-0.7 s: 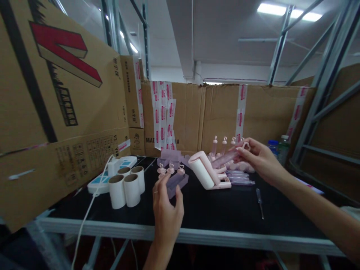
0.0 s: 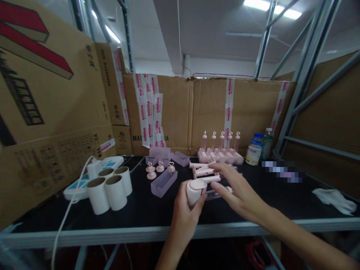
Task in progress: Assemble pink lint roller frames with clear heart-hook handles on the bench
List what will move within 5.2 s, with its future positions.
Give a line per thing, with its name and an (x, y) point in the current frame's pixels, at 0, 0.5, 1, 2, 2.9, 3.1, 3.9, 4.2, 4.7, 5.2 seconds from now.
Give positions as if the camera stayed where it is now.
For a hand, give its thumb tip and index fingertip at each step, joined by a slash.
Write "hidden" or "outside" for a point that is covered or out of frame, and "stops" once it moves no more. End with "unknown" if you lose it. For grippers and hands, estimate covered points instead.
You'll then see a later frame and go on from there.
pink lint roller frame: (199, 184) hidden hidden (203, 195) (203, 200) stops
white lint paper roll: (193, 195) (193, 195) (191, 197) (186, 192) (186, 193) (186, 193) (185, 194) (186, 194) (186, 194) (181, 194)
clear purple handle: (214, 194) (214, 198) (213, 202) (217, 190) stops
left hand: (204, 193)/(198, 185) (203, 194)/(198, 187) (202, 197)/(195, 191) (193, 191)/(189, 186) (195, 199)/(191, 187) (195, 199)/(190, 185) (195, 199)/(190, 190) (196, 199)/(190, 189) (196, 199)/(190, 188) (190, 195)/(183, 189)
right hand: (214, 184)/(208, 169) (191, 188)/(193, 192) (196, 190)/(199, 193) (207, 220)/(203, 202) (192, 189)/(180, 186) (193, 190)/(182, 192) (191, 189)/(186, 190) (190, 190)/(186, 189) (192, 189)/(186, 188) (185, 180)/(185, 176)

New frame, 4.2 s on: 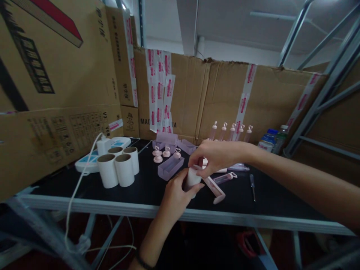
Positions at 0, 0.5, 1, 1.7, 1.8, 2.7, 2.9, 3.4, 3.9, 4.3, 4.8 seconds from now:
white lint paper roll: (192, 178) (193, 179) (188, 178) (175, 167) (175, 166) (153, 162) (152, 163) (153, 166) (145, 170) (143, 167) (144, 164)
round pink end cap: (196, 167) (197, 167) hidden hidden hidden (186, 166) stops
round pink end cap: hidden hidden hidden (192, 171) (193, 171) (189, 158) (186, 163) stops
left hand: (203, 185)/(197, 175) (203, 185)/(197, 173) (197, 180)/(190, 174) (173, 163)/(167, 160) (173, 164)/(168, 160) (154, 156)/(144, 152) (153, 157)/(145, 153) (162, 164)/(151, 161) (150, 172)/(141, 164) (148, 172)/(141, 159) (147, 169)/(144, 158)
right hand: (199, 175)/(194, 174) (202, 174)/(195, 172) (191, 166)/(191, 162) (197, 174)/(191, 164) (197, 174)/(192, 164) (189, 159)/(191, 158) (186, 165)/(188, 162) (186, 161)/(187, 157) (203, 168)/(199, 164) (229, 184)/(224, 179) (223, 187)/(215, 178)

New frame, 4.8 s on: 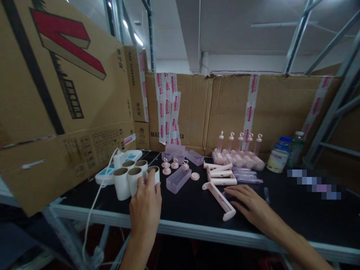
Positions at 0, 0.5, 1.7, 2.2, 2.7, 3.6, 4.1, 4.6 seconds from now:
pink lint roller frame: (219, 199) (219, 198) (210, 196) (217, 218) (221, 222) (234, 193) (228, 199) (236, 172)
clear purple handle: (229, 195) (229, 195) hidden hidden hidden (218, 205) (206, 208) (194, 194)
pink heart hook cap: hidden hidden hidden hidden hidden hidden (213, 239) (204, 211)
clear-handled screwdriver: (267, 195) (267, 195) (267, 195) (270, 204) (298, 175) (255, 187) (236, 192) (254, 178)
left hand: (156, 182)/(154, 170) (155, 181)/(152, 172) (218, 202)/(218, 193) (218, 232)/(220, 236) (223, 238)/(219, 228) (234, 198)/(227, 195) (217, 188)/(214, 188) (193, 178)/(196, 175)
right hand: (233, 201)/(224, 191) (231, 197)/(222, 193) (221, 212)/(212, 197) (260, 188)/(271, 197) (313, 161)/(302, 169) (230, 162)/(226, 169) (231, 197)/(228, 212) (241, 184)/(240, 178)

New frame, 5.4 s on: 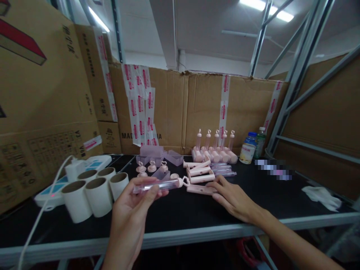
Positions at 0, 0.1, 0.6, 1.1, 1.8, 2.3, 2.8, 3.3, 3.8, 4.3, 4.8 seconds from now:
clear purple roller cover: (160, 175) (160, 175) (160, 175) (160, 175) (160, 175) (160, 175) (160, 175) (160, 175) (157, 183) (154, 185) (163, 173)
clear purple handle: (156, 187) (159, 186) (162, 187) (189, 205) (187, 210) (158, 195) (150, 192) (183, 203) (235, 185) (225, 180) (221, 181)
pink heart hook cap: (183, 182) (185, 176) (186, 175) (211, 195) (197, 201) (183, 168) (174, 174) stops
left hand: (162, 185)/(155, 182) (165, 185)/(157, 183) (168, 186)/(160, 187) (192, 206)/(186, 206) (198, 208)/(191, 216) (167, 194)/(164, 189) (157, 190)/(155, 183) (182, 203)/(178, 188) (156, 192)/(154, 187) (152, 194)/(154, 198) (159, 190)/(156, 193)
right hand: (213, 197)/(207, 189) (216, 200)/(206, 196) (216, 198)/(205, 193) (215, 182)/(209, 195) (200, 182)/(197, 198) (180, 165)/(183, 168) (174, 174)/(174, 176) (190, 195)/(188, 196) (247, 180)/(244, 178) (235, 182)/(233, 179) (223, 168)/(219, 164)

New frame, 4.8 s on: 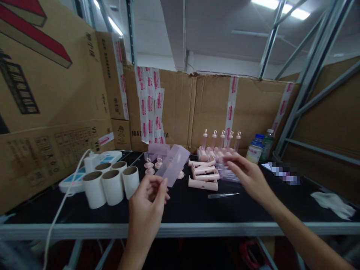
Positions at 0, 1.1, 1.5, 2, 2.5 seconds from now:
clear purple roller cover: (172, 166) (185, 154) (187, 153) (184, 155) (184, 157)
left hand: (167, 182)/(164, 185) (170, 186)/(171, 180) stops

